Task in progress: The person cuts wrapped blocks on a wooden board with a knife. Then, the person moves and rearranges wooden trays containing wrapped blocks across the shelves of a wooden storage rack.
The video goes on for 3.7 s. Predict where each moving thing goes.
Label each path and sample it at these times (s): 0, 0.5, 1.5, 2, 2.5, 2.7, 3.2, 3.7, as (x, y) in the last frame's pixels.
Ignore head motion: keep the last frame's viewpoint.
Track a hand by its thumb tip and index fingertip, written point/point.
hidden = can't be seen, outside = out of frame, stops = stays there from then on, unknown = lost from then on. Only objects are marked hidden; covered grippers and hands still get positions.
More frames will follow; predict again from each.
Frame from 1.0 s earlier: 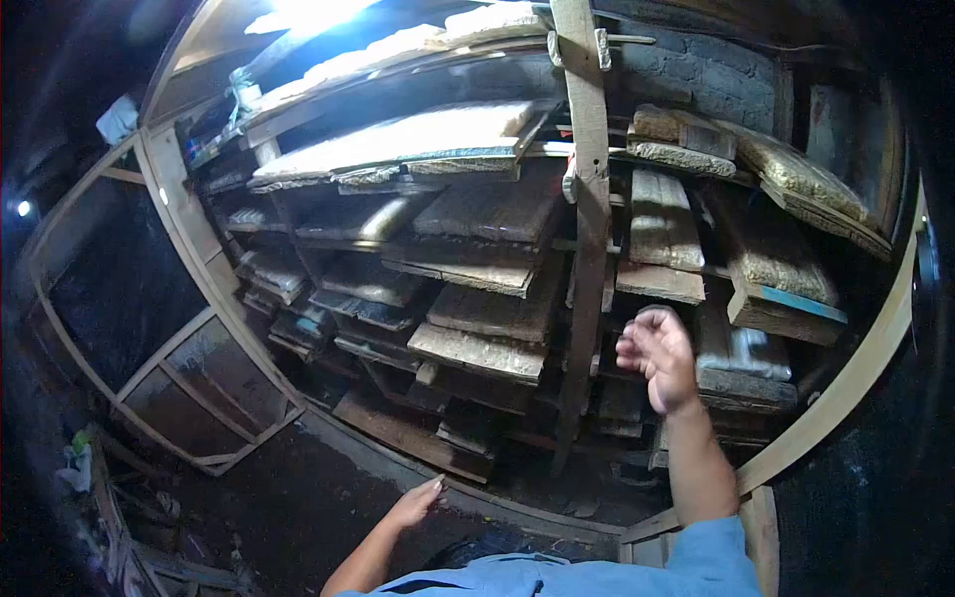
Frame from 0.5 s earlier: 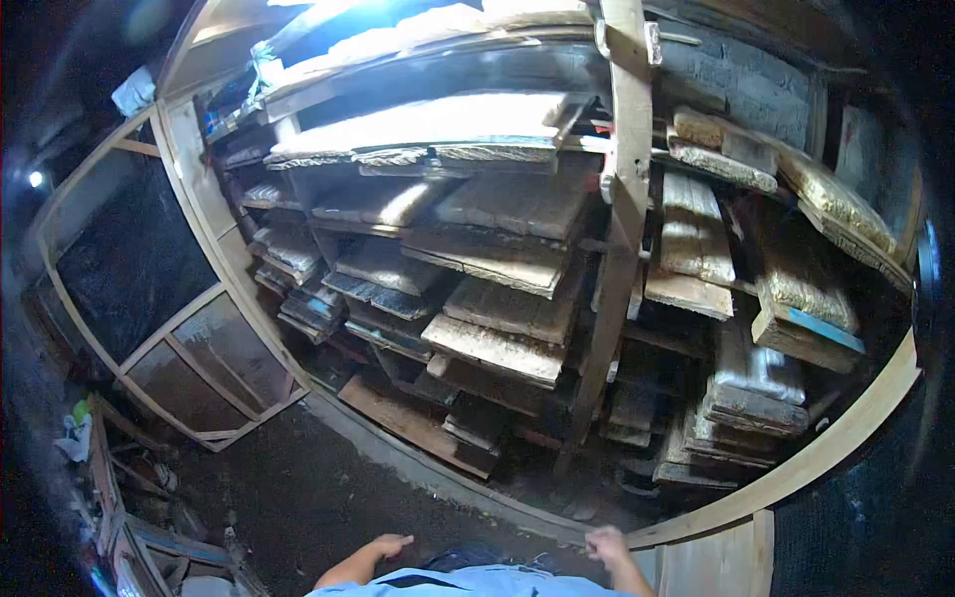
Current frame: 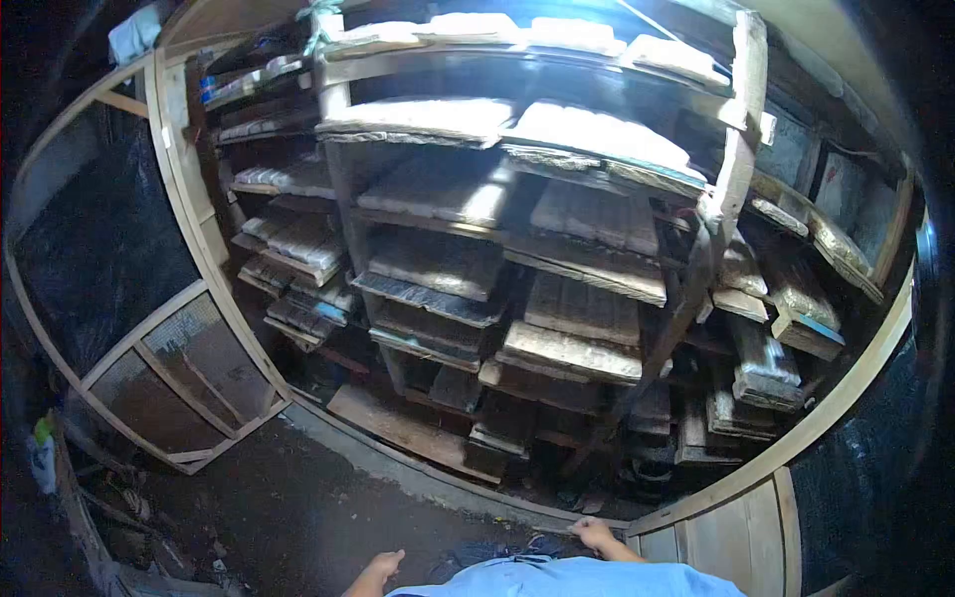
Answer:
left hand: (405, 552)/(400, 555) (339, 554)/(343, 563) (330, 44)/(342, 54) (359, 29)/(371, 29) (370, 28)/(381, 27) stops
right hand: (567, 529)/(575, 533) (470, 522)/(484, 515) (490, 38)/(504, 57) (473, 13)/(484, 25) (478, 20)/(486, 21) (473, 19)/(478, 22) (562, 15)/(560, 21) (552, 20)/(546, 18)

